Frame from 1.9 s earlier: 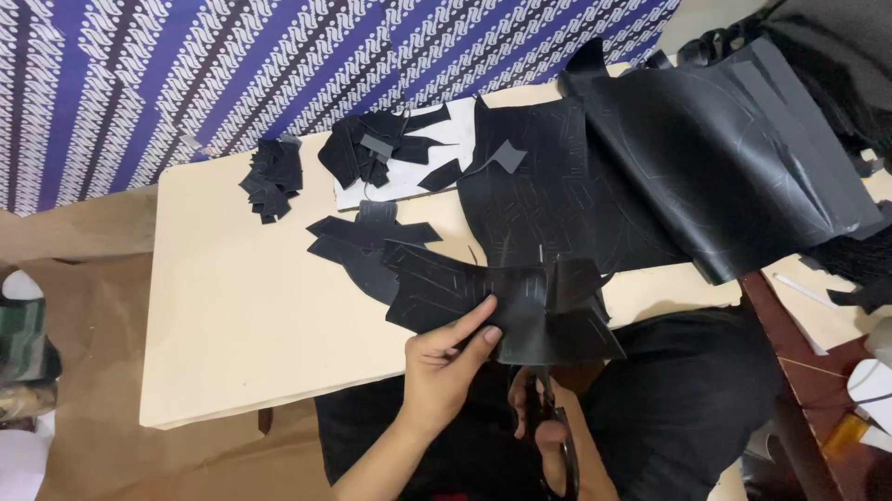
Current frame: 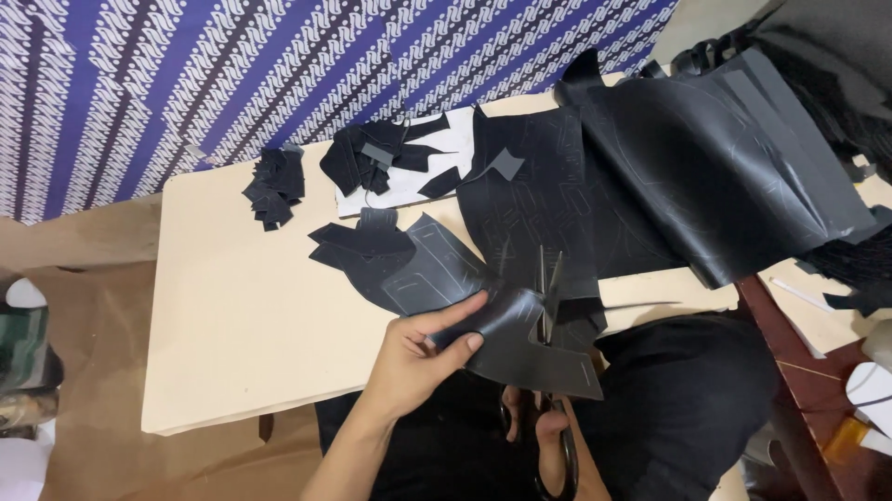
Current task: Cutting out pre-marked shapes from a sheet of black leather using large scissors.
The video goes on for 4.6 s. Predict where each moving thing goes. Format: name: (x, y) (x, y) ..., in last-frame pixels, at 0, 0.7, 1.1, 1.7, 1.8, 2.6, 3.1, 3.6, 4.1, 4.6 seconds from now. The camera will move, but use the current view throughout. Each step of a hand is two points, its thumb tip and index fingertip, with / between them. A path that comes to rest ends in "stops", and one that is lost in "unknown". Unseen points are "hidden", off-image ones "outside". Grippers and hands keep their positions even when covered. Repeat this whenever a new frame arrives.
large black scissors: (548, 373) (532, 379) (532, 378) (527, 382) (526, 381) (532, 385) stops
shaped black leather piece: (495, 313) (468, 259) (470, 251) (478, 255) (478, 254) (496, 277) (493, 275) (508, 289) (507, 293) (515, 291)
left hand: (479, 339)/(484, 298) (446, 282)/(440, 241) (469, 285)/(437, 230) (470, 282)/(450, 226) (470, 284)/(449, 227) (495, 325)/(465, 260) (495, 322)/(456, 254) (508, 333)/(485, 257) (482, 327)/(496, 245) (482, 312)/(534, 246)
right hand: (546, 402)/(509, 402) (546, 421)/(503, 414) (544, 426)/(510, 429) (515, 395)/(513, 430) (509, 414)/(511, 432) (537, 433)/(506, 431) (530, 431)/(512, 437) (549, 412)/(524, 388) (556, 445)/(520, 446) (541, 431)/(543, 445)

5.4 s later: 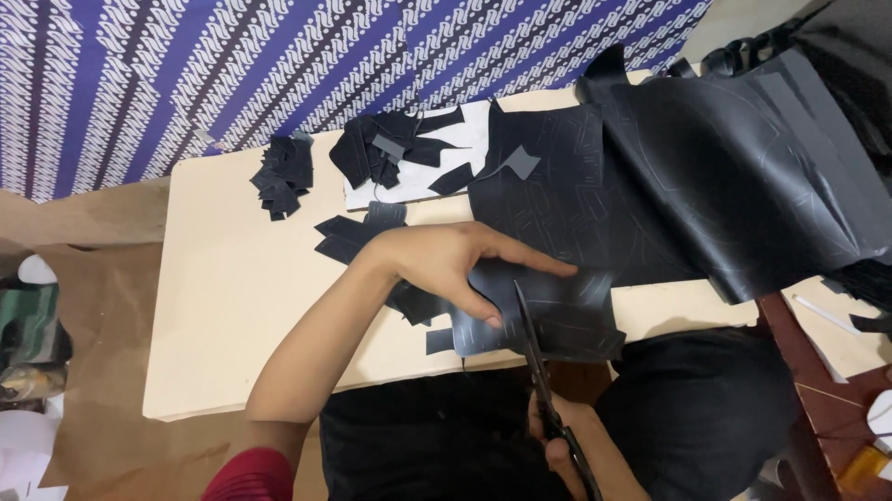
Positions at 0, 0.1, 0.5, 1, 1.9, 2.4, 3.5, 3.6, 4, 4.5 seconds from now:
large black scissors: (539, 381) (540, 380) (544, 378) (543, 382) (565, 409) (567, 443) (568, 430) (567, 432) (555, 399) (507, 349)
shaped black leather piece: (530, 309) (530, 310) (537, 304) (519, 323) (548, 335) (556, 338) (562, 344) (562, 346) (550, 329) (489, 296)
left hand: (502, 327)/(565, 271) (501, 327)/(565, 270) (507, 323)/(563, 260) (521, 323)/(566, 269) (536, 301)/(545, 241) (540, 315)/(544, 246) (545, 337)/(554, 270) (545, 336)/(552, 270) (536, 328)/(541, 262) (481, 272)/(484, 237)
right hand: (558, 436)/(536, 438) (555, 436)/(540, 440) (539, 417)/(551, 436) (577, 422)/(522, 429) (592, 391)/(562, 359) (543, 419)/(532, 421) (551, 410)/(560, 352) (550, 407)/(559, 351) (539, 375)/(538, 345) (492, 334)/(486, 350)

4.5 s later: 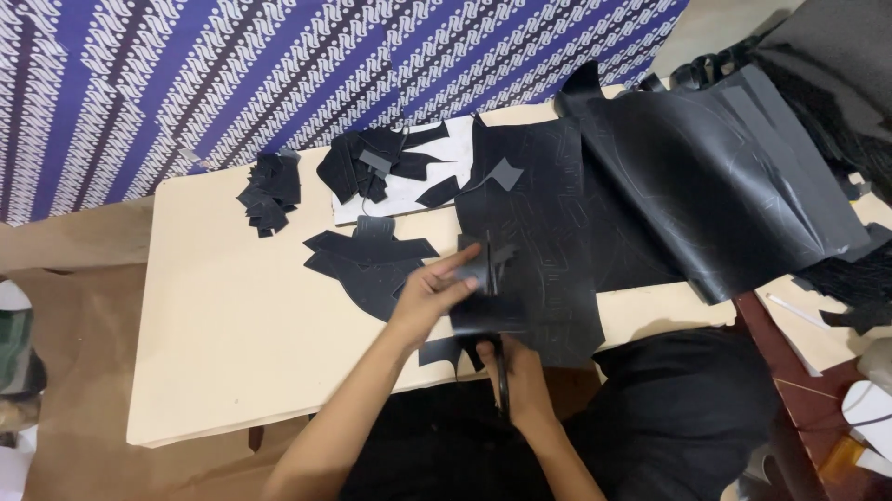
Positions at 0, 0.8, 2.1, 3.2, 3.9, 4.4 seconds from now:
large black scissors: (500, 355) (511, 356) (522, 350) (572, 334) (562, 340) (559, 342)
shaped black leather piece: (481, 303) (475, 310) (467, 331) (368, 263) stops
narrow black leather strip: (505, 255) (505, 255) (505, 255) (505, 255) (486, 233) (435, 241)
left hand: (473, 280)/(474, 247) (489, 291)/(489, 300) (472, 270)/(472, 285) (445, 282)/(442, 279) (467, 250)/(463, 235) (425, 256)/(424, 249)
right hand: (485, 340)/(479, 357) (511, 389)/(477, 346) (518, 359)/(512, 390) (543, 350)/(547, 355) (538, 355)/(556, 351) (543, 349)/(536, 355)

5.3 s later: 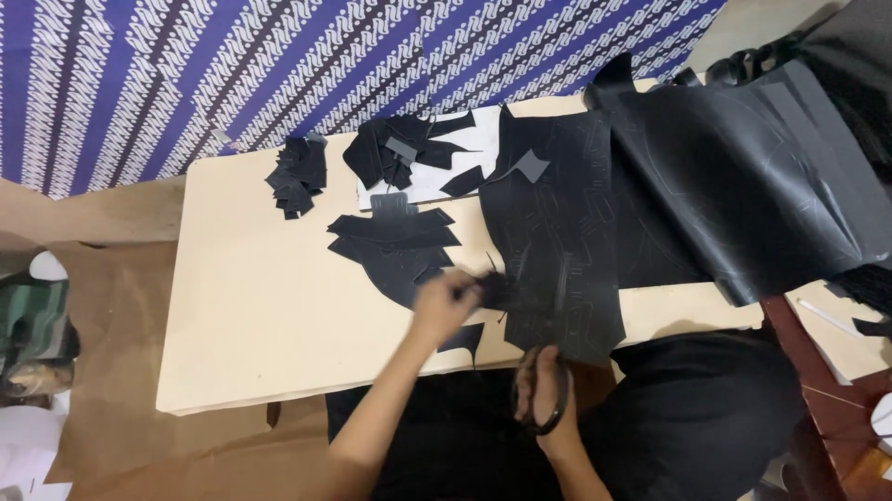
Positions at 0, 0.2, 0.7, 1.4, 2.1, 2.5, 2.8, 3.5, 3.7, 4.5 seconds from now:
large black scissors: (555, 351) (573, 346) (578, 348) (596, 347) (606, 353) (597, 347) (601, 347) (581, 393) (576, 380) (569, 378)
marked black leather sheet: (555, 234) (555, 234) (555, 234) (555, 234) (555, 234) (553, 233) (547, 233) (556, 189) (547, 197) (573, 236)
angular black leather offcut: (492, 289) (506, 294) (448, 155) (443, 170) stops
left hand: (467, 288)/(468, 275) (497, 304)/(491, 281) (449, 173)/(438, 178) (489, 176)/(488, 180) (498, 248)/(489, 244) (546, 287)/(490, 266) (520, 276)/(498, 278) (535, 232)/(533, 180) (529, 236)/(532, 197) (534, 273)/(546, 230)
right hand: (550, 345)/(520, 372) (572, 342)/(539, 375) (575, 342)/(543, 375) (594, 346)/(560, 365) (599, 350)/(568, 368) (591, 347)/(563, 368) (595, 346)/(566, 370) (563, 438)/(556, 405) (555, 408)/(543, 390) (546, 393)/(535, 380)

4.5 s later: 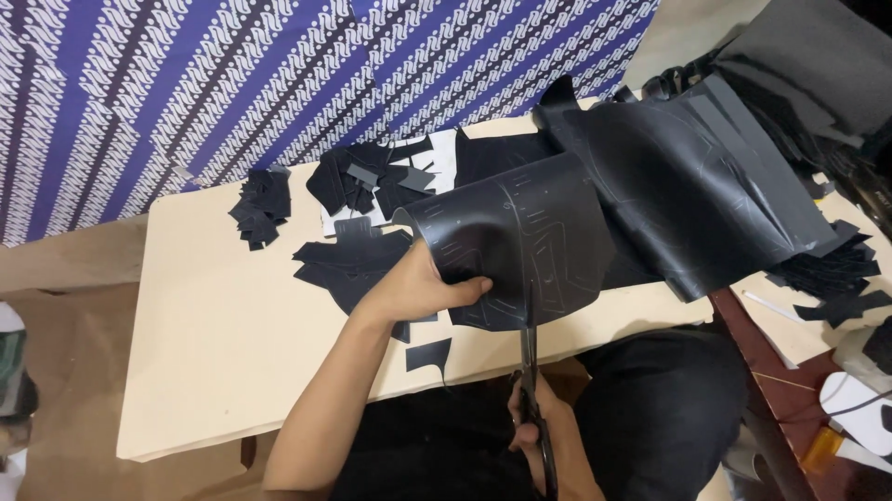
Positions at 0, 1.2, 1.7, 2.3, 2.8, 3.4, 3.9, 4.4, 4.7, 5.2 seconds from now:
marked black leather sheet: (513, 244) (519, 270) (521, 293) (512, 303) (509, 305) (511, 309) (506, 292) (506, 291) (504, 287) (505, 302)
left hand: (485, 282)/(493, 241) (498, 303)/(500, 245) (500, 328)/(509, 267) (496, 312)/(503, 267) (489, 320)/(498, 276) (489, 339)/(504, 294) (478, 311)/(486, 262) (484, 314)/(491, 255) (477, 323)/(488, 270) (481, 340)/(495, 279)
right hand: (508, 398)/(501, 389) (513, 400)/(509, 420) (504, 394)/(500, 370) (524, 432)/(492, 401) (520, 424)/(500, 438) (514, 419)/(496, 410) (512, 428)/(511, 448) (532, 421)/(502, 439) (523, 433)/(511, 447) (520, 425)/(509, 436)

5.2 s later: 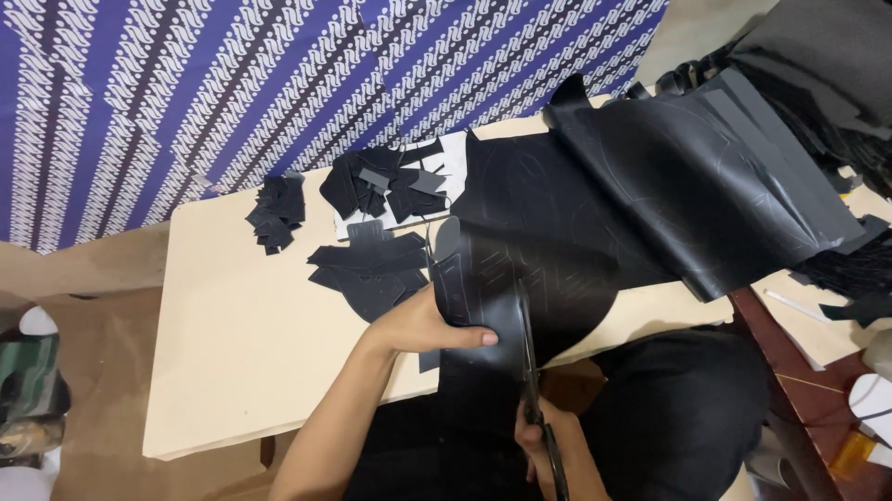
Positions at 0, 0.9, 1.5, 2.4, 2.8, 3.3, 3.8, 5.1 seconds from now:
large black scissors: (532, 390) (519, 379) (536, 385) (516, 372) (521, 353) (519, 358) (517, 357) (529, 394)
marked black leather sheet: (516, 303) (514, 299) (495, 266) (490, 260) (499, 220) (497, 248) (497, 249) (502, 275)
left hand: (491, 342)/(504, 280) (480, 317)/(497, 268) (500, 321)/(502, 294) (482, 289)/(483, 258) (464, 246)/(459, 206) (480, 279)/(478, 257) (480, 281)/(479, 251) (481, 286)/(474, 240)
right hand: (531, 427)/(522, 438) (503, 405)/(505, 419) (551, 409)/(497, 414) (519, 399)/(483, 381) (506, 384)/(519, 396) (521, 391)/(499, 396) (504, 377)/(508, 403) (512, 379)/(502, 400)

